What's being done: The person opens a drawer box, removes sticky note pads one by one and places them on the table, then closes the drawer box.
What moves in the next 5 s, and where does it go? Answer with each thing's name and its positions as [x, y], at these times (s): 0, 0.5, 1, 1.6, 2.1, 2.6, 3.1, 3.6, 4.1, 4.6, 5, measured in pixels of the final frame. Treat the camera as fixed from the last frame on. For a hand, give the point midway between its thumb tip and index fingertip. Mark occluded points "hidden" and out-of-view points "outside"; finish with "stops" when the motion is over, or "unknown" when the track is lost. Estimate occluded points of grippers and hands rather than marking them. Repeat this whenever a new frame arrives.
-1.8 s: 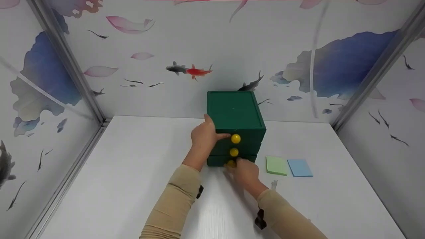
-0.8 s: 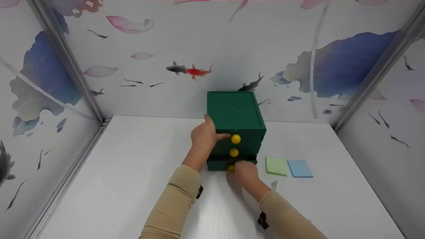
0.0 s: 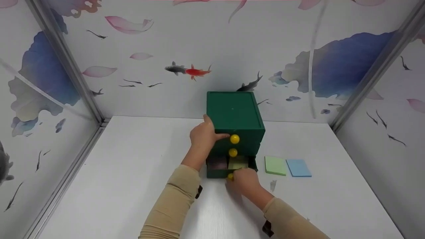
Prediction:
green drawer with yellow knob: [228, 171] [228, 175] [229, 178] [230, 181] stops
yellow sticky note pad: [238, 163] [238, 163] [238, 163] [238, 163] [238, 163] [238, 163] [240, 190] stops
right hand: [236, 182] [238, 190] [238, 198] [240, 208] [243, 213] [243, 207] [241, 189] [241, 188] [241, 188] [240, 187] [244, 187]

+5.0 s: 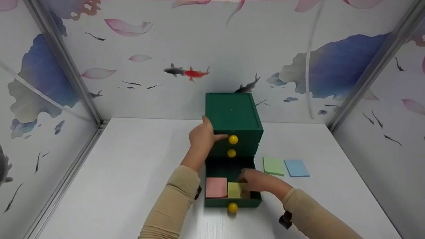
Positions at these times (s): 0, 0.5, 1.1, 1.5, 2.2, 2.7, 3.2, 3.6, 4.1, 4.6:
yellow sticky note pad: [237, 190] [239, 192] [244, 187] [253, 183] [273, 179] [277, 184] stops
right hand: [242, 187] [248, 190] [251, 181] [259, 176] [279, 173] [283, 177] [281, 176] [284, 177] [284, 174] [269, 172]

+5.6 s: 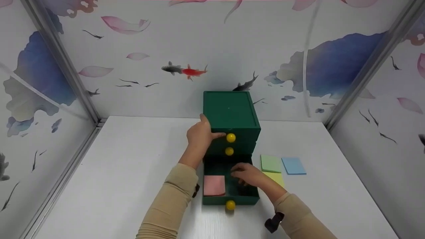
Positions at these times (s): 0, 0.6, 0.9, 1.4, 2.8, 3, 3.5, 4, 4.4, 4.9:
pink sticky note pad: [214, 185] [214, 185] [214, 185] [212, 185] [242, 178] [250, 178] [266, 182] [282, 186] [293, 187] [299, 187]
right hand: [234, 173] [225, 175] [224, 175] [222, 175] [248, 171] [256, 171] [273, 176] [289, 180] [299, 182] [308, 182]

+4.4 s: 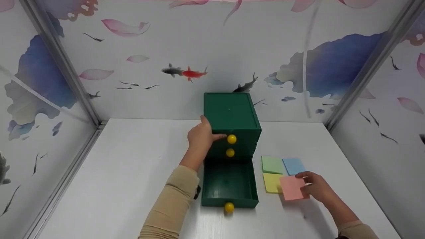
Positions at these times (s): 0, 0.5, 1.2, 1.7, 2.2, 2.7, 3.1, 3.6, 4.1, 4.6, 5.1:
right hand: [301, 183] [309, 182] [310, 180] [307, 182] [292, 185] [277, 192] [267, 200] [261, 202] [260, 200] [261, 196] [258, 190]

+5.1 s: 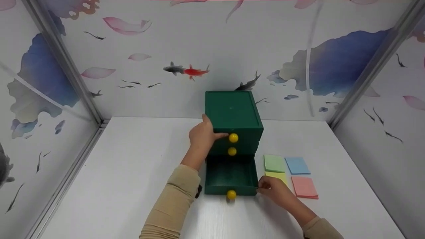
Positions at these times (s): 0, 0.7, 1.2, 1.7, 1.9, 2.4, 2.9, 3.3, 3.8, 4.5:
green drawer with yellow knob: [231, 176] [232, 172] [232, 172] [231, 169] [231, 168] [230, 165] [230, 163] [230, 161] [230, 160] hidden
right hand: [260, 189] [260, 180] [261, 178] [260, 172] [259, 170] [258, 165] [258, 161] [258, 159] [256, 157] unknown

